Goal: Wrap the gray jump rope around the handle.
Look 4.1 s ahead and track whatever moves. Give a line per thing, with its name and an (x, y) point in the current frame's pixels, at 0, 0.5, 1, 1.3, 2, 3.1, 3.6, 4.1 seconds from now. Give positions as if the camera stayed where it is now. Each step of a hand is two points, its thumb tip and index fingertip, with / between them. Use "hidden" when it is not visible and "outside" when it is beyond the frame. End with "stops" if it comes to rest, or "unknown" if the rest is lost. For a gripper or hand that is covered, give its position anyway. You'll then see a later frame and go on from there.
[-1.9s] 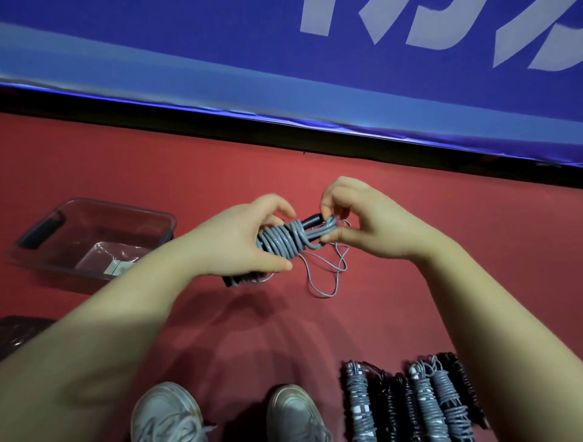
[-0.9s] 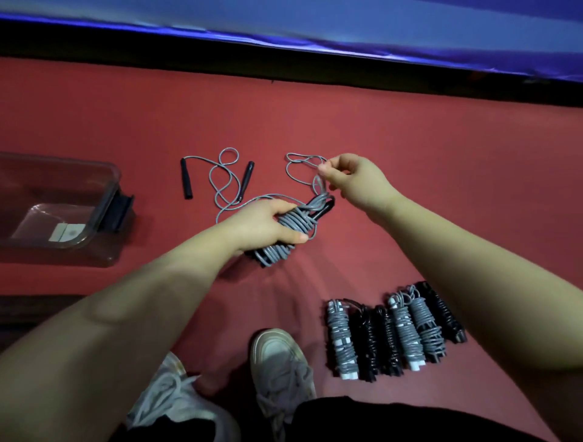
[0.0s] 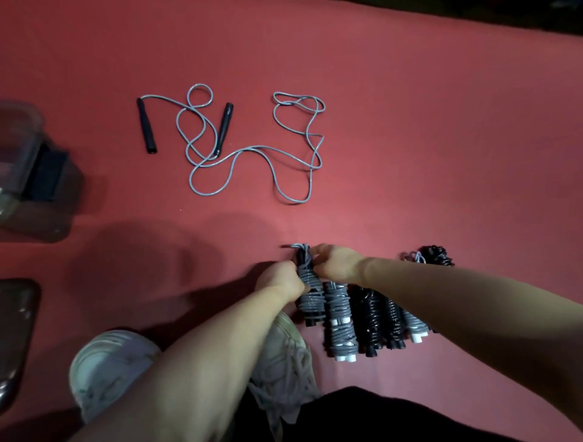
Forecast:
coiled gray jump rope with black handles: (309, 287) (308, 269) stops
gray jump rope with black handles: (232, 144) (232, 144) (208, 135) (187, 76) hidden hidden hidden hidden
left hand: (308, 284)/(295, 277) (178, 161)/(173, 158) (151, 131)/(142, 128) (138, 79)/(136, 68) unknown
right hand: (317, 270)/(305, 260) (249, 142)/(246, 143) (230, 134)/(237, 132) (232, 49)/(231, 37) unknown

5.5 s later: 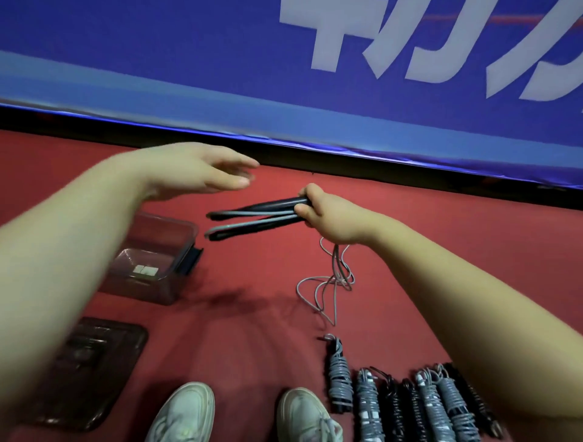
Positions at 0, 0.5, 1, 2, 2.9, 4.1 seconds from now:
gray jump rope with black handles: (262, 217) (271, 246) (265, 253) (266, 239) (263, 260) (258, 193)
right hand: (293, 204)/(295, 202) (288, 213)/(286, 198) (295, 217)/(302, 211) (303, 201)/(294, 211) (297, 230)/(295, 226) (299, 204)/(290, 220)

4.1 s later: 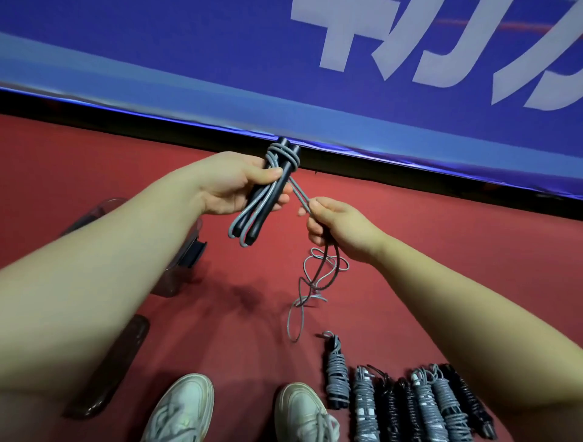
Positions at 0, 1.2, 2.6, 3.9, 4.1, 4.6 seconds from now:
gray jump rope with black handles: (269, 190) (315, 257) (292, 178) (297, 147) (288, 151) (276, 149)
left hand: (281, 175)/(288, 179) (311, 263)/(321, 248) (304, 172)/(315, 160) (308, 136)/(309, 122) (299, 140)/(296, 130) (282, 139)/(282, 124)
right hand: (308, 201)/(298, 218) (344, 245)/(327, 235) (338, 183)/(340, 205) (321, 180)/(315, 175) (322, 169)/(319, 168) (343, 185)/(346, 199)

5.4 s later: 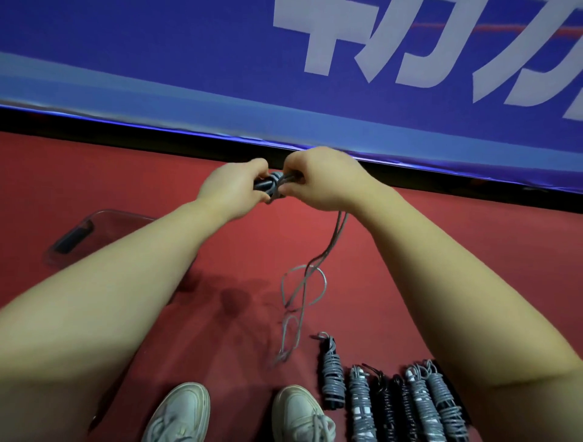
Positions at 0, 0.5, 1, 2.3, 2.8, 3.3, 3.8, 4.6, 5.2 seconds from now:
gray jump rope with black handles: (271, 185) (303, 232) (313, 246) (281, 159) (262, 150) (253, 167) (278, 187) (316, 176) (274, 154)
left hand: (269, 197)/(262, 178) (296, 246)/(293, 226) (308, 257)/(316, 248) (281, 161)/(283, 156) (262, 155)/(259, 153) (256, 176)/(249, 177) (273, 192)/(266, 178) (318, 186)/(315, 181) (273, 150)/(277, 158)
right hand: (276, 182)/(288, 178) (311, 186)/(319, 184) (318, 185)/(322, 194) (307, 176)/(300, 187) (319, 209)/(307, 199) (293, 203)/(302, 225) (286, 192)/(304, 198) (321, 182)/(329, 196) (325, 213)/(316, 228)

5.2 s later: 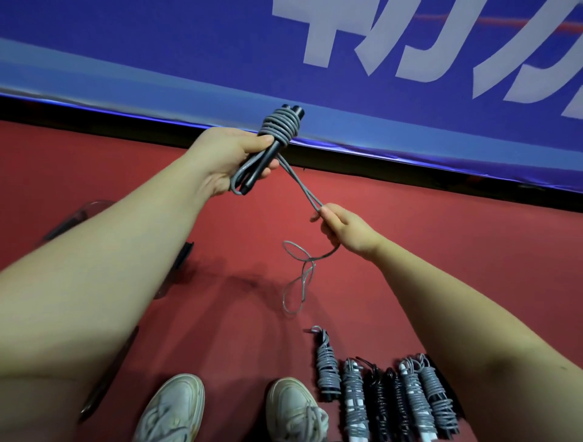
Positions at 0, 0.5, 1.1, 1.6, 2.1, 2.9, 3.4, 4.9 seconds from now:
gray jump rope with black handles: (271, 146) (271, 153) (266, 126) (277, 143) (250, 156) (284, 202) (302, 230) (281, 120)
left hand: (270, 142)/(274, 149) (273, 151)/(271, 151) (264, 125)/(266, 129) (277, 141)/(275, 141) (246, 162)/(240, 152) (277, 212)/(283, 200) (288, 234)/(273, 235) (264, 128)/(269, 139)
right hand: (322, 207)/(313, 222) (275, 199)/(278, 185) (345, 248)/(346, 244) (305, 196)/(303, 187) (281, 190)/(276, 202) (293, 167)/(297, 171) (290, 205)/(299, 192) (283, 153)/(283, 163)

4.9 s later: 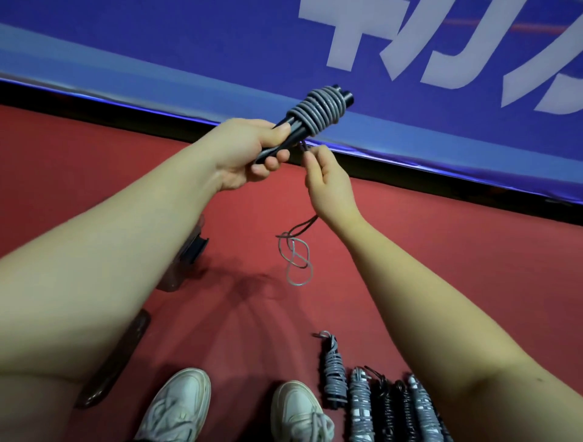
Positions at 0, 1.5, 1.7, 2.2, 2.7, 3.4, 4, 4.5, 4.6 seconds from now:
gray jump rope with black handles: (305, 121) (311, 259) (311, 253) (336, 263) (310, 153) (310, 216) (329, 258) (355, 223) (355, 186)
left hand: (287, 129)/(291, 140) (293, 244)/(305, 240) (293, 241)/(301, 238) (314, 248)/(327, 247) (292, 156)/(292, 161) (291, 209)/(296, 201) (305, 247)/(314, 245) (325, 220)/(329, 216) (330, 197)/(325, 190)
right hand: (304, 154)/(303, 165) (331, 225)/(332, 227) (352, 236)/(354, 249) (334, 229)/(339, 240) (305, 190)/(292, 198) (306, 187)/(306, 181) (345, 221)/(330, 205) (342, 227)/(334, 234) (332, 229)/(329, 242)

